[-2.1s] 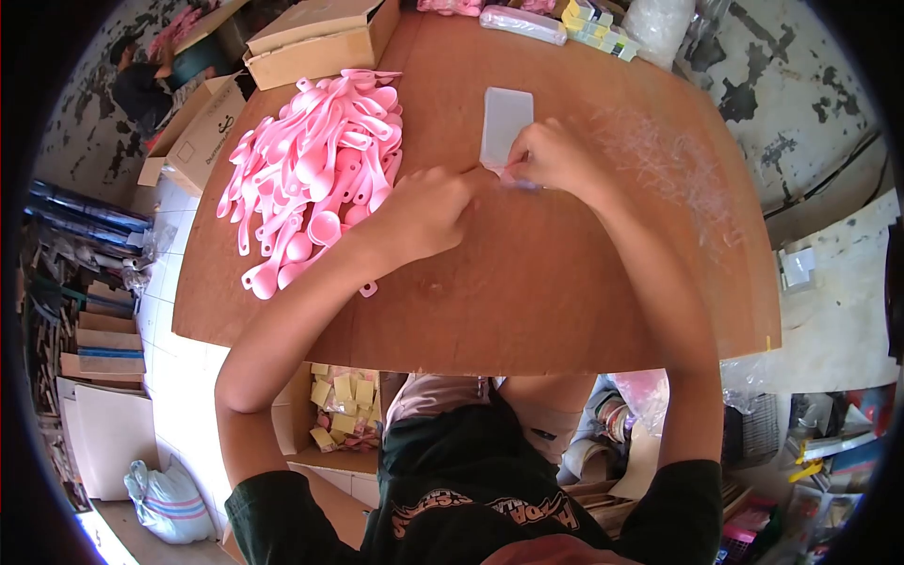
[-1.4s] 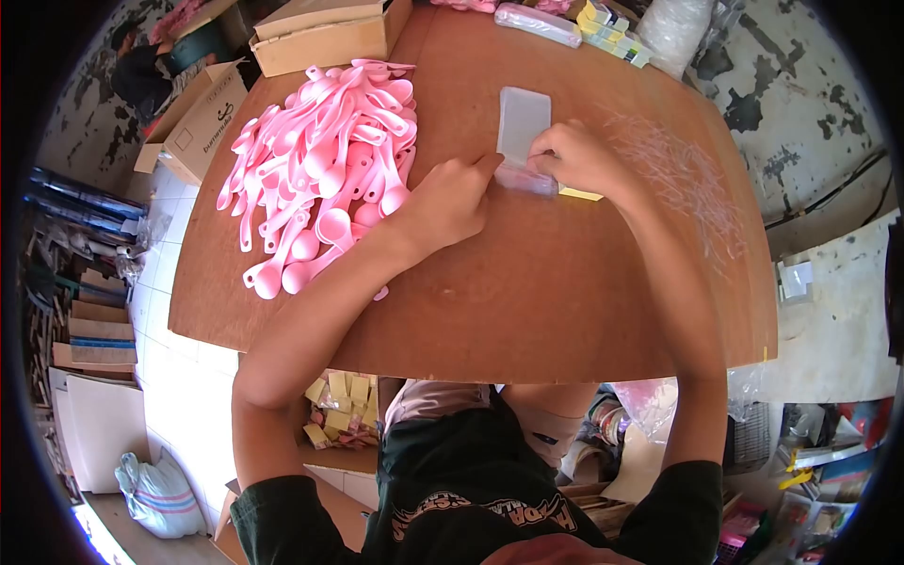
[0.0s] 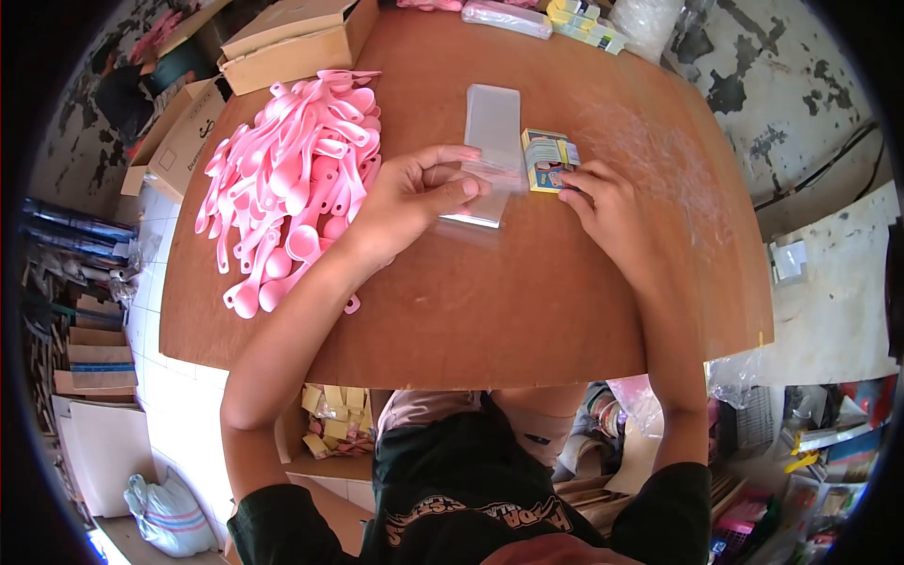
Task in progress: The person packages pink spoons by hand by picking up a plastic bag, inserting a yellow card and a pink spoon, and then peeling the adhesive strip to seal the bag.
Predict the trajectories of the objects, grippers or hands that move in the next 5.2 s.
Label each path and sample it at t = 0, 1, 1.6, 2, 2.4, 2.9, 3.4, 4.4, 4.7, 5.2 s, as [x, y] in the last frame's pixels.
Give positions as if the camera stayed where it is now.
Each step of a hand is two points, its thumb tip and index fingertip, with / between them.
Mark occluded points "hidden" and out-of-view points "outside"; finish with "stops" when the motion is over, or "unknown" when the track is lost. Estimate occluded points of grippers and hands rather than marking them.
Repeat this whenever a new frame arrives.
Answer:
clear plastic bag: [477, 201] [485, 246] [486, 254] [487, 251] [500, 246] [495, 262] [499, 267] [498, 256] [503, 274] [510, 308]
yellow-backed printed card: [548, 160] [509, 229] [477, 259] [481, 258] [493, 252] [491, 262] [498, 272] [470, 284] [475, 309] [462, 354]
left hand: [475, 184]/[481, 157] [497, 244]/[498, 192] [505, 240]/[508, 208] [538, 206]/[540, 206] [576, 200]/[576, 195] [557, 201]/[548, 208] [568, 211]/[560, 199] [529, 268]/[538, 220] [513, 283]/[519, 257] [500, 339]/[532, 316]
right hand: [568, 191]/[569, 175] [544, 211]/[539, 208] [523, 245]/[514, 233] [541, 237]/[527, 221] [545, 239]/[533, 222] [541, 233]/[532, 224] [541, 242]/[537, 234] [538, 265]/[524, 261] [555, 207]/[542, 193] [348, 180]/[360, 167]

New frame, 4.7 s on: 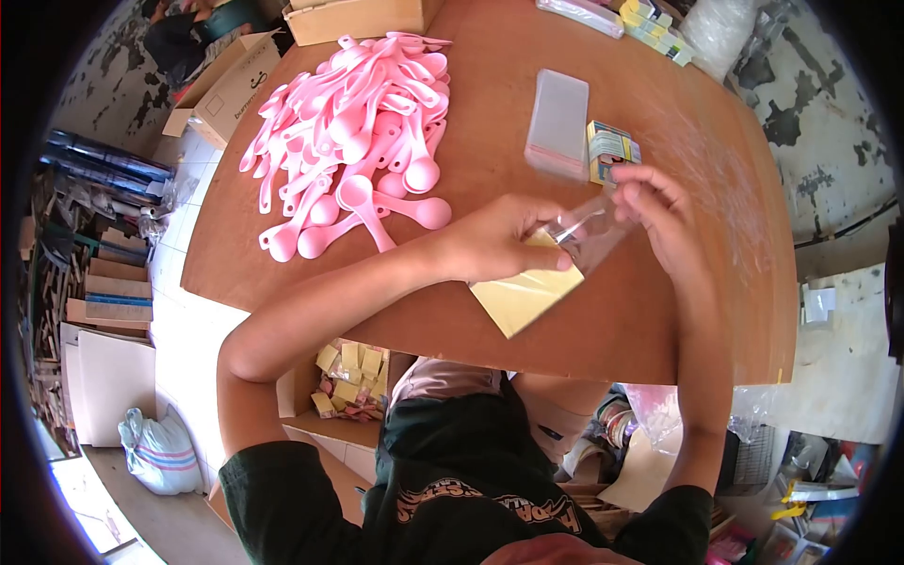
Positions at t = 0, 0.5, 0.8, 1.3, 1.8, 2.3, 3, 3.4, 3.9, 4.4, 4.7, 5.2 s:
clear plastic bag: [558, 257] [567, 289] [562, 284] [553, 256] [552, 258] [542, 271] [543, 272] [539, 274] [546, 272] [554, 251] [540, 258] [532, 290]
yellow-backed printed card: [525, 287] [511, 328] [512, 323] [524, 286] [524, 287] [508, 310] [515, 300] [512, 304] [529, 300] [533, 284] [517, 288] [502, 320]
pink plastic spoon: [418, 151] [417, 150] [468, 160] [664, 173] [626, 194] [613, 202] [617, 203] [610, 209] [586, 220] [587, 205] [559, 232] [553, 276]
left hand: [568, 267]/[576, 242] [554, 319]/[587, 302] [548, 325]/[585, 297] [566, 258]/[574, 232] [568, 263]/[576, 234] [567, 247]/[577, 241] [565, 260]/[581, 191] [564, 259]/[580, 194] [573, 226]/[581, 202] [563, 191]/[582, 180] [556, 189]/[575, 177] [575, 241]/[585, 227]
right hand: [618, 199]/[606, 184] [412, 138]/[426, 127] [447, 143]/[458, 112] [698, 165]/[711, 154] [659, 172]/[672, 161] [645, 179]/[660, 167] [648, 178]/[662, 166] [643, 180]/[649, 174] [607, 196]/[631, 177] [607, 180]/[632, 155] [584, 200]/[592, 187] [594, 225]/[599, 220]

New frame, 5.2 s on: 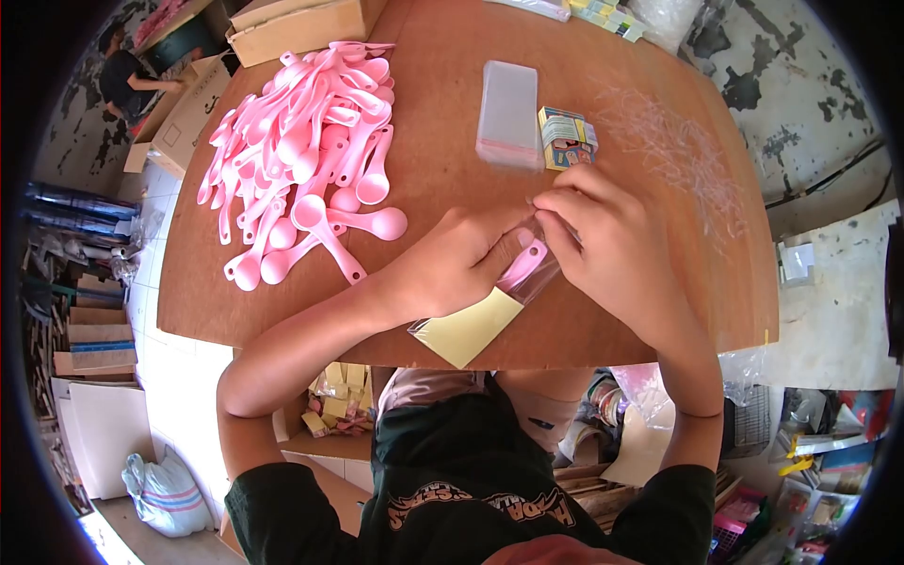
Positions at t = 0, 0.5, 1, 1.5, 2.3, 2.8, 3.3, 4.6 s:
clear plastic bag: [494, 290] [501, 293] [503, 231] [516, 204] [522, 213] [529, 220] [525, 230] [520, 239]
yellow-backed printed card: [468, 323] [468, 324] [486, 275] [508, 235] [507, 253] [518, 263] stops
pink plastic spoon: [514, 273] [520, 279] [505, 221] [527, 185] [509, 206] [514, 218] [512, 218] [512, 210]
left hand: [532, 234]/[542, 218] [522, 251]/[553, 228] [486, 167]/[505, 136] [503, 186]/[491, 115] [529, 239]/[528, 179] [512, 194]/[529, 193] [501, 192]/[520, 183] [511, 228]/[514, 196]
right hand: [551, 216]/[555, 210] [568, 215]/[578, 212] [693, 129]/[695, 120] [547, 149]/[545, 140] [559, 165]/[547, 164] [558, 202]/[552, 197] [559, 201]/[553, 189] [543, 229]/[542, 208]

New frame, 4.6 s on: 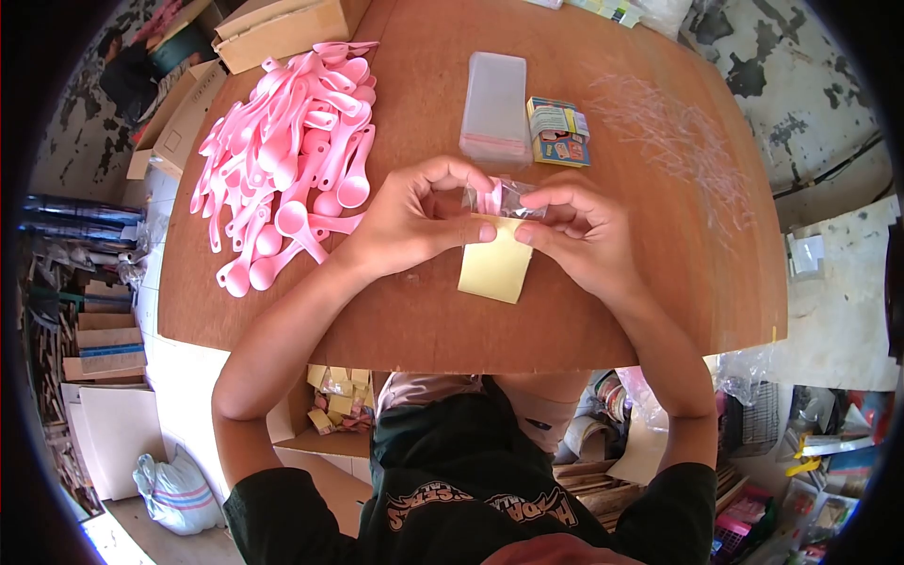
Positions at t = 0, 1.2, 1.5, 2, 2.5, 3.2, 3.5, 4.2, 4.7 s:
clear plastic bag: hidden [495, 106] [490, 106] [468, 169] [465, 177] [480, 200] [481, 200] [501, 206] [525, 207]
yellow-backed printed card: [559, 131] hidden hidden [548, 124] [556, 131] [551, 154] [525, 177] [498, 218] [520, 222]
blue printed card: hidden hidden hidden hidden [559, 147] [558, 185] stops
left hand: [488, 229]/[490, 194] [469, 218]/[485, 191] [463, 188]/[473, 147] [472, 189]/[479, 174] [464, 166]/[470, 141] [481, 195]/[484, 162] [487, 206]/[495, 172] [530, 197]/[536, 160] [580, 163]/[579, 155]
right hand: [523, 229]/[521, 206] [509, 130]/[505, 129] [523, 125]/[520, 126] [553, 168]/[557, 151] [579, 166]/[575, 153] [605, 150]/[596, 137] [571, 164]/[565, 155] [549, 189]/[548, 181] [570, 185]/[558, 169]

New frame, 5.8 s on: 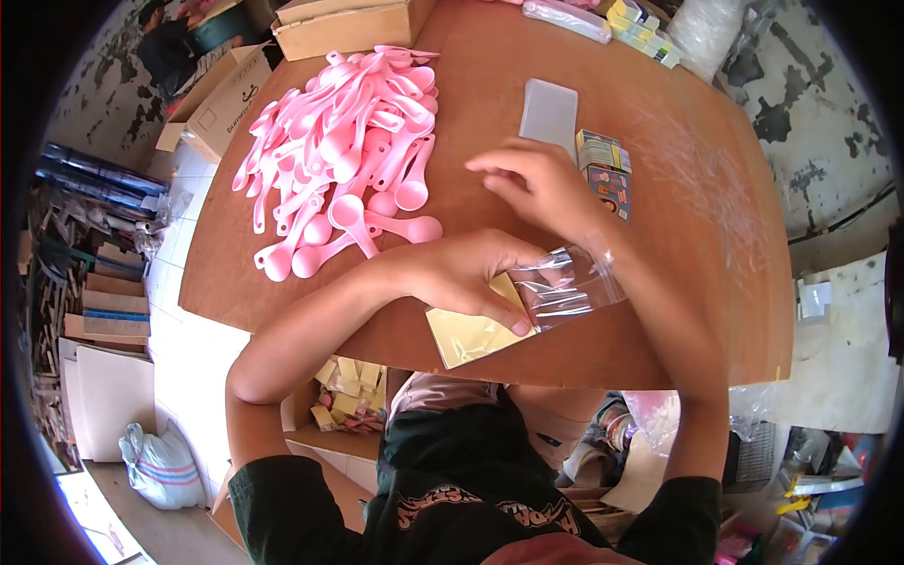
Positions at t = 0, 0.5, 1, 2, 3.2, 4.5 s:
clear plastic bag: [530, 299] [519, 285] [501, 244] [508, 262] [527, 250] [502, 290]
yellow-backed printed card: [477, 323] [474, 316] [478, 275] [487, 287] [504, 278] [482, 319]
pink plastic spoon: [418, 172] [441, 139] [592, 176] [557, 210] [548, 220] [503, 271]
left hand: [529, 333]/[566, 288] [528, 324]/[568, 274] [524, 251]/[530, 201] [528, 214]/[536, 221] [523, 207]/[534, 207] [524, 232]/[535, 215]
right hand: [492, 179]/[480, 161] [445, 156]/[433, 143] [633, 162]/[629, 138] [586, 186]/[595, 168] [587, 190]/[577, 172] [545, 217]/[550, 205]

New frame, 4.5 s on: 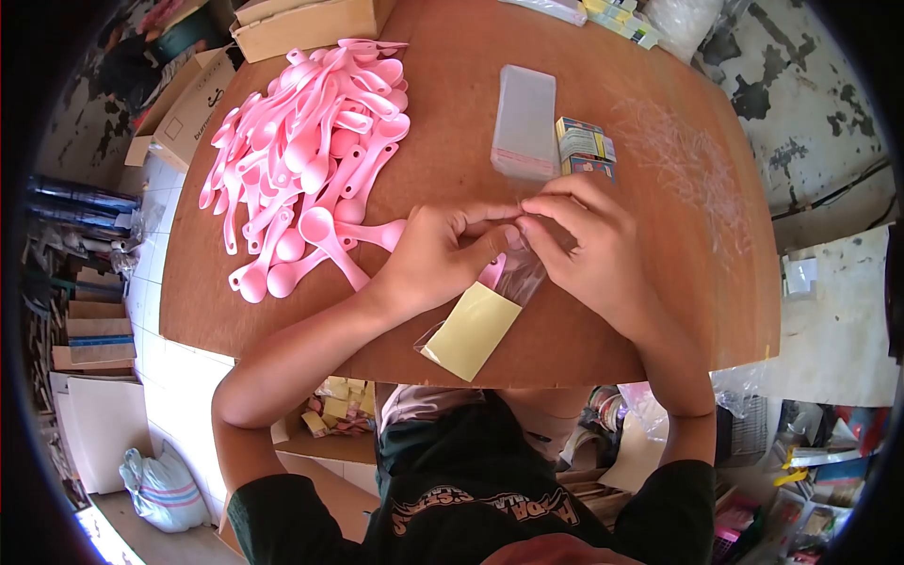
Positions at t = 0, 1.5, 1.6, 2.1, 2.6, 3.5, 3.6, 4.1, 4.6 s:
clear plastic bag: [490, 299] [583, 153] [578, 167] [529, 250] [532, 257] [526, 266] [524, 267] [517, 296] hidden
yellow-backed printed card: [472, 331] hidden hidden [523, 288] [528, 286] [523, 285] [521, 285] [511, 322] hidden
pink plastic spoon: [490, 278] [558, 146] [559, 161] [513, 227] [511, 235] [508, 238] [505, 239] [498, 259] hidden
left hand: [510, 235]/[519, 215] [508, 223]/[481, 135] [519, 238]/[488, 138] [523, 240]/[523, 193] [506, 207]/[519, 199] [484, 218]/[508, 219] [486, 215]/[508, 217] [496, 294]/[507, 223] [365, 447]/[375, 414]
right hand: [532, 220]/[537, 207] [608, 163]/[607, 154] [599, 177]/[600, 172] [565, 205]/[552, 197] [565, 214]/[558, 200] [573, 233]/[557, 228] [572, 237]/[555, 231] [569, 261]/[569, 229] [549, 159]/[551, 153]

